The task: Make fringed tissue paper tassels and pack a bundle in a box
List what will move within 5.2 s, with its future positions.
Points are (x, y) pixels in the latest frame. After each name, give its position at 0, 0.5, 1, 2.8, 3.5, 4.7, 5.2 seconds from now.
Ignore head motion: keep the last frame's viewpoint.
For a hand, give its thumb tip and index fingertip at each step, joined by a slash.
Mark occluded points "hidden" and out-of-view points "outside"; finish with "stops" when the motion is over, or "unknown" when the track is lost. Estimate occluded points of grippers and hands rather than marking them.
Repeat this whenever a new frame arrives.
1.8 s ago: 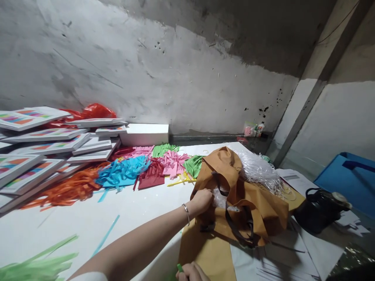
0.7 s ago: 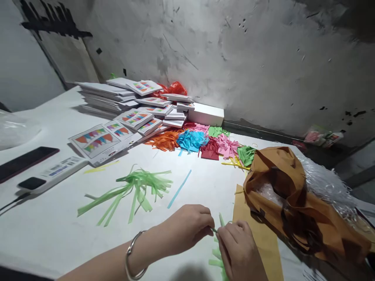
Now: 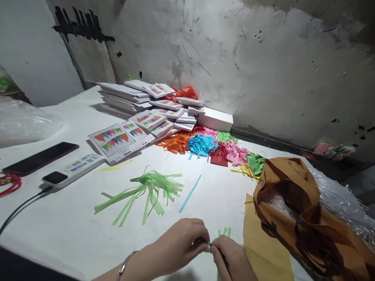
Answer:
green tissue tassel: (221, 240) (192, 230) (152, 174) stops
stack of green fringed tissue sheets: (255, 163) (255, 163) (255, 163) (273, 153) (256, 162) stops
left hand: (205, 247)/(208, 252) (185, 223)/(184, 234) (126, 146)/(131, 150) (238, 163)/(239, 165) (239, 164)/(240, 167) (240, 171)/(240, 172) unknown
right hand: (214, 249)/(214, 258) (194, 230)/(193, 238) (229, 172)/(232, 169) (270, 150)/(274, 147) (245, 171)/(242, 171) (239, 179)/(236, 178) (241, 177)/(242, 180)

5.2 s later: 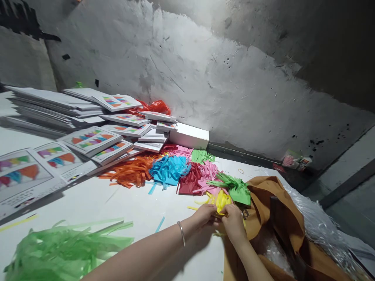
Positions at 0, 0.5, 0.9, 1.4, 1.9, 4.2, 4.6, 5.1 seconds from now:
stack of yellow fringed tissue sheets: (221, 202) (222, 203) (222, 203) (222, 203) (222, 202) (228, 191) stops
right hand: (220, 211)/(222, 216) (219, 213)/(222, 219) (222, 213)/(225, 219) (223, 213)/(226, 219) (222, 214)/(225, 221) outside outside outside

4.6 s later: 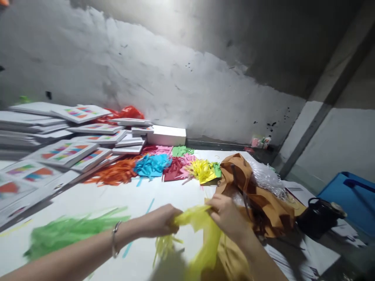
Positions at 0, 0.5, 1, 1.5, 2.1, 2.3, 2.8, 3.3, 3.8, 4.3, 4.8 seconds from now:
yellow fringed tissue tassel: (198, 219) outside outside outside outside outside outside outside outside outside outside
yellow fringed tissue tassel: (208, 250) outside outside outside outside stops
left hand: (174, 227)/(177, 229) outside/(110, 267) outside outside outside outside outside outside outside outside outside
right hand: (211, 208)/(205, 212) outside (192, 280)/(196, 257) outside (166, 265)/(164, 267) outside outside (162, 273)/outside outside (161, 278)/outside outside

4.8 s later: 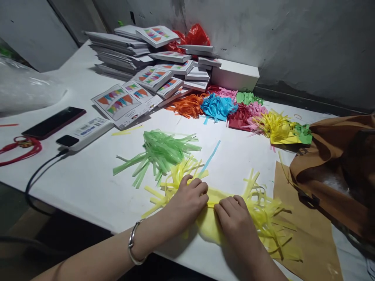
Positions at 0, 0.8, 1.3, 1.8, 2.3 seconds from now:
yellow fringed tissue tassel: (212, 205) (217, 205) (214, 202) (272, 189) outside
left hand: (202, 200)/(202, 205) (201, 200)/(202, 203) (211, 199)/(207, 206) (208, 209)/(212, 214) outside
right hand: (219, 209)/(216, 217) (230, 203)/(227, 209) (224, 207)/(218, 214) (351, 220)/(344, 217) outside

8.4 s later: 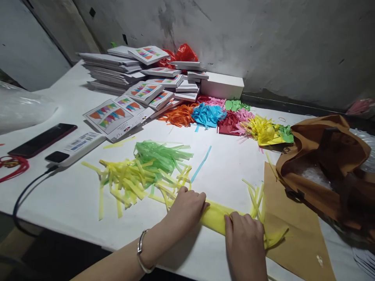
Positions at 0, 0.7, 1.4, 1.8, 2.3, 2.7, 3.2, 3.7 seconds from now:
yellow fringed tissue tassel: (216, 216) (213, 214) (211, 226) (210, 222) (207, 221) (206, 231) (206, 230) (202, 231)
left hand: (205, 200)/(200, 208) (203, 198)/(202, 200) (202, 223)/(205, 231) (196, 211)/(194, 221) (201, 220)/(204, 216) (197, 226)/(195, 233) (192, 223)/(195, 226) (200, 225)/(200, 233)
right hand: (230, 215)/(228, 226) (221, 235)/(212, 230) (220, 236)/(212, 231) (226, 221)/(226, 232) (215, 226)/(209, 235) (223, 236)/(215, 238) (225, 224)/(225, 229) (208, 231)/(204, 234)

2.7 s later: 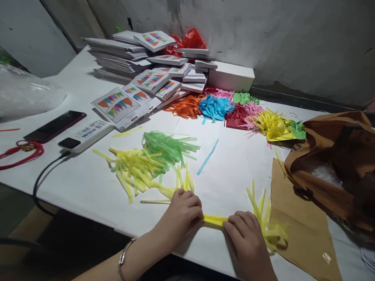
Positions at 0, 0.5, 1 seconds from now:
right hand: (229, 227)/(221, 228) (231, 216)/(231, 220) (214, 221)/(210, 223)

